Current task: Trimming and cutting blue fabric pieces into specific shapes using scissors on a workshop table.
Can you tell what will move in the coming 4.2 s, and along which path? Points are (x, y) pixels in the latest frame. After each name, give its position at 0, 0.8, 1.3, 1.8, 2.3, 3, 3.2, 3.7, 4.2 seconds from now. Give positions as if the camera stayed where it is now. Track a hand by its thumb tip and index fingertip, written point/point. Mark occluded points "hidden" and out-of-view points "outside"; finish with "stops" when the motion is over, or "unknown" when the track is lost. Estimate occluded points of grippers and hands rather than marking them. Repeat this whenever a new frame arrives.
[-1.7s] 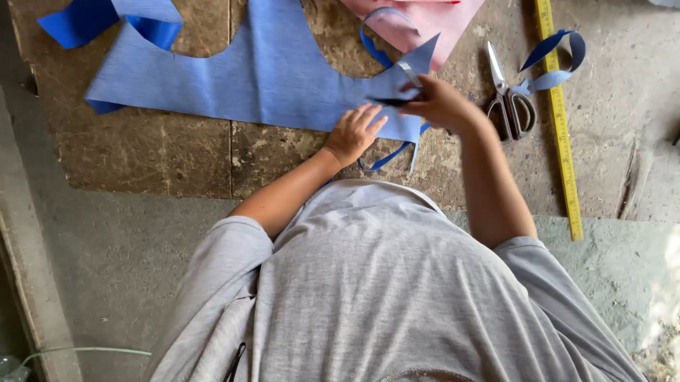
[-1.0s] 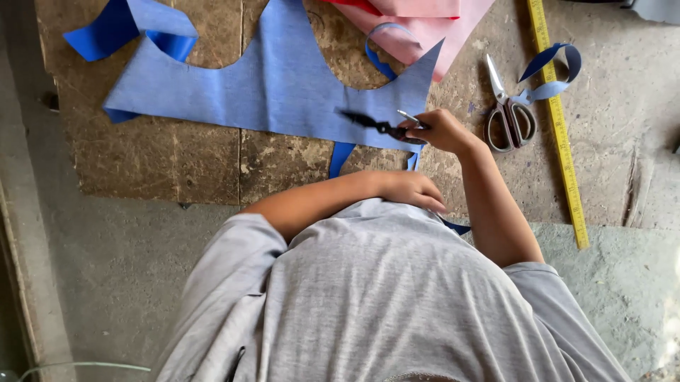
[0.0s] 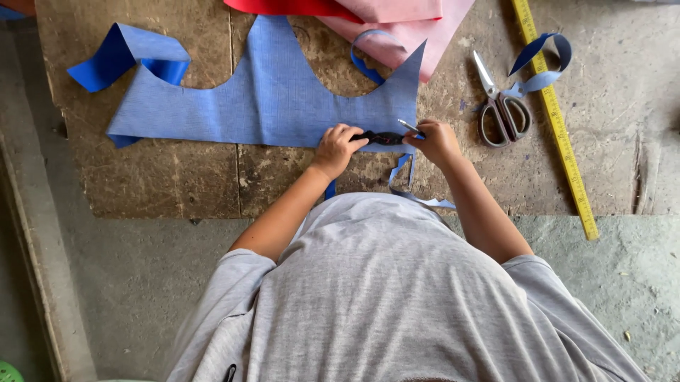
black pattern template: (370, 137) (363, 136) (361, 134) (362, 132) (333, 131) (359, 133) (360, 133) (367, 135) (375, 135)
silver and black pen: (411, 128) (408, 129) (409, 125) (386, 87) (332, 109) (384, 111) (385, 117) (430, 138) (353, 147)
left hand: (360, 141)/(366, 141) (373, 166)/(378, 141) (377, 164)/(381, 137) (375, 161)/(378, 136) (373, 158)/(374, 139) (377, 161)/(380, 135) (378, 161)/(381, 137) (376, 151)/(381, 138) (358, 138)/(380, 138)
right hand: (406, 140)/(407, 136) (405, 139)/(407, 135) (404, 139)/(411, 135) (391, 89)/(380, 73) (324, 113)/(320, 113) (372, 110)/(374, 112) (377, 116)/(377, 118) (421, 138)/(422, 136) (336, 145)/(328, 137)

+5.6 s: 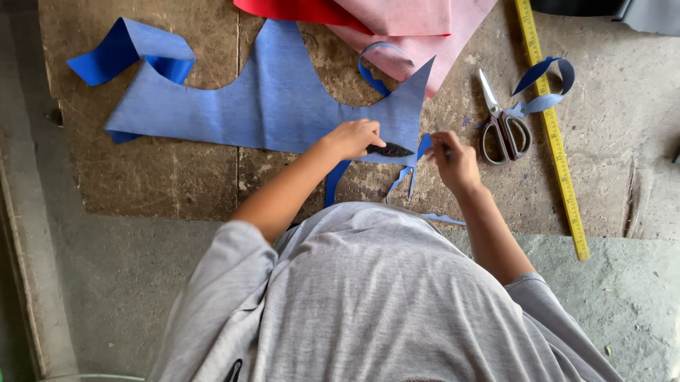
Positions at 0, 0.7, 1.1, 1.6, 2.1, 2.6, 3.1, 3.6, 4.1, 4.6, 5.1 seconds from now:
black pattern template: (380, 149) (373, 127) (371, 127) (370, 126) (357, 123) (364, 122) (368, 124) (390, 126) (393, 125) (376, 126) (381, 127)
silver and black pen: (444, 152) (417, 127) (418, 125) (420, 123) (360, 104) (378, 107) (397, 113) (436, 137) (356, 137) (396, 133) (420, 134)
left hand: (365, 152)/(381, 146) (350, 130)/(355, 127) (381, 155)/(383, 130) (386, 156)/(385, 129) (384, 154)/(382, 130) (386, 154)/(384, 128) (392, 154)/(388, 127) (386, 124)/(378, 124) (390, 127)/(372, 125) stops
right hand: (436, 142)/(430, 138) (402, 134)/(407, 129) (403, 135)/(407, 129) (401, 133)/(405, 126) (346, 106)/(348, 101) (370, 107)/(371, 106) (385, 113)/(386, 113) (418, 132)/(416, 129) (342, 132)/(340, 133) (388, 130)/(384, 132) (409, 132)/(405, 132)

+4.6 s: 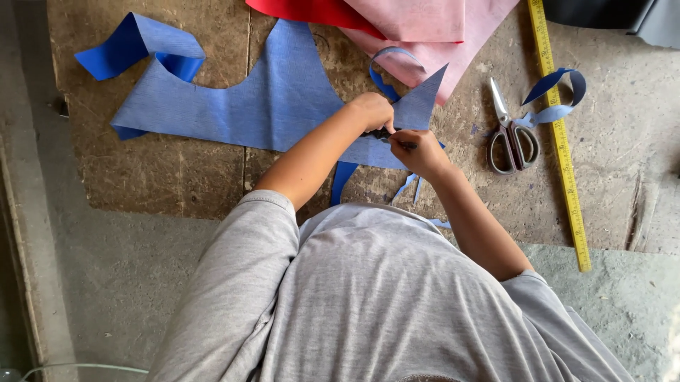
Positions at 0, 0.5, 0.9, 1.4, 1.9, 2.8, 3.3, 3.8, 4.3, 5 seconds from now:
large blue fabric piece: (274, 111) (274, 111) (269, 111) (308, 103) stops
black pattern template: (380, 134) (386, 135) (378, 130) (327, 144) (339, 144) (329, 141) (327, 138) (326, 137) (328, 138) (342, 137)
silver and black pen: (402, 143) (426, 145) (458, 103) (530, 103) (395, 127) (386, 123) (330, 112) (320, 122) (348, 130) (334, 162)
left hand: (396, 135)/(377, 131) (394, 133)/(376, 131) (368, 122)/(374, 120) (310, 149)/(319, 140) (329, 144)/(335, 139) (349, 166)/(342, 142) (349, 167)/(340, 142) (347, 167)/(339, 141) (347, 165)/(341, 141) (333, 141)/(340, 135)
right hand: (394, 140)/(389, 142) (414, 143)/(411, 142) (420, 114)/(436, 110) (480, 112)/(504, 105) (376, 148)/(380, 142) (372, 146)/(379, 143) (326, 104)/(322, 108) (313, 116)/(320, 123) (339, 123)/(353, 134) (326, 163)/(323, 160)

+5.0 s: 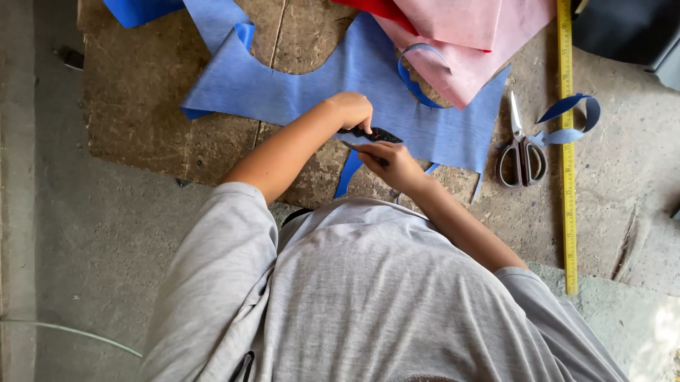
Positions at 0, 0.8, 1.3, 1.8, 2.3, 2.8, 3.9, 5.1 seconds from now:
black pattern template: (367, 133) (358, 132) (363, 133) (364, 116) (362, 117) (356, 115) (360, 113) (376, 115)
silver and black pen: (365, 154) (384, 137) (420, 143) (426, 109) (409, 104) (410, 102) (387, 96) (357, 121)
left hand: (356, 136)/(365, 130) (348, 132)/(367, 133) (365, 136)/(364, 130) (353, 118)/(366, 115) (353, 116)/(362, 117) (370, 144)/(366, 115) (373, 143)/(369, 114) (351, 117)/(369, 114)
right hand: (358, 154)/(355, 150) (376, 135)/(376, 138) (416, 143)/(414, 144) (416, 126)/(411, 118) (399, 122)/(401, 118) (398, 120)/(401, 118) (374, 88)/(377, 104) (340, 115)/(336, 112)

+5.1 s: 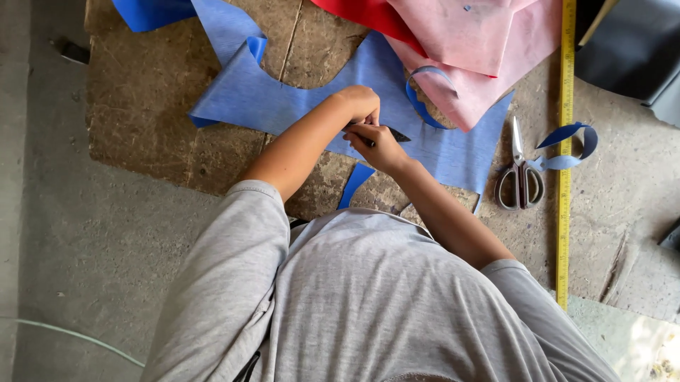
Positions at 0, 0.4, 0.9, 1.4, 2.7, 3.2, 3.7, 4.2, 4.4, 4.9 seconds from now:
large blue fabric piece: (345, 85) (345, 85) (345, 85) (345, 85) hidden (316, 95) (316, 113) (311, 121) (310, 118) (305, 113)
black pattern template: (380, 129) (368, 128) (371, 129) (357, 127) (534, 144) stops
silver and black pen: (363, 139) (392, 137) (427, 141) (381, 119) (541, 155) stops
scissors with dark handles: (518, 161) (518, 161) (518, 161) (518, 161) (512, 162) (502, 187) (415, 248) (405, 242) (391, 229) (377, 213)
left hand: (356, 132)/(375, 131) (360, 131)/(375, 129) (360, 127)/(373, 127) (276, 123)/(237, 116) unknown
right hand: (349, 134)/(344, 131) (389, 134)/(382, 134) (419, 136)/(410, 140) (374, 143)/(377, 138) (490, 185)/(522, 169) (482, 203)/(503, 186) (412, 254)/(408, 251) (397, 246)/(398, 261) (382, 229)/(391, 250) (362, 209)/(374, 229)

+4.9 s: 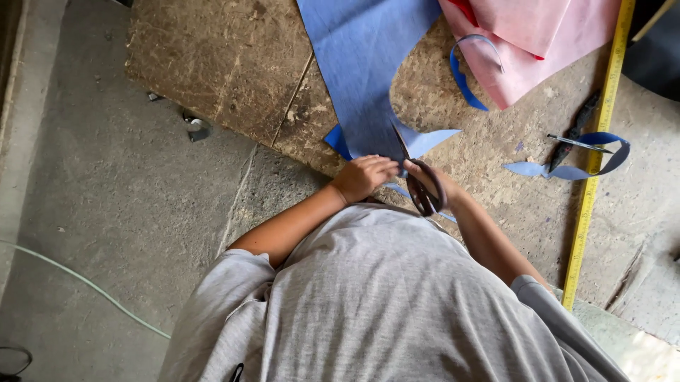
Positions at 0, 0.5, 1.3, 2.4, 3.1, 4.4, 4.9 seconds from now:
large blue fabric piece: (359, 53) (356, 62) (354, 69) (369, 49) (401, 89) (556, 35) outside
scissors with dark handles: (412, 170) (395, 145) (384, 91) (426, 112) (439, 137) outside (509, 120)
left hand: (393, 174)/(398, 171) (387, 189)/(394, 185) (384, 205)/(393, 200) (345, 48)/(324, 23) (375, 108)/(411, 46) (433, 115)/(452, 45) outside
right hand: (400, 161)/(407, 186) (384, 136)/(386, 155) (375, 88)/(374, 113) (426, 125)/(405, 118) (447, 171)/(425, 157) outside (498, 140)/(484, 108)

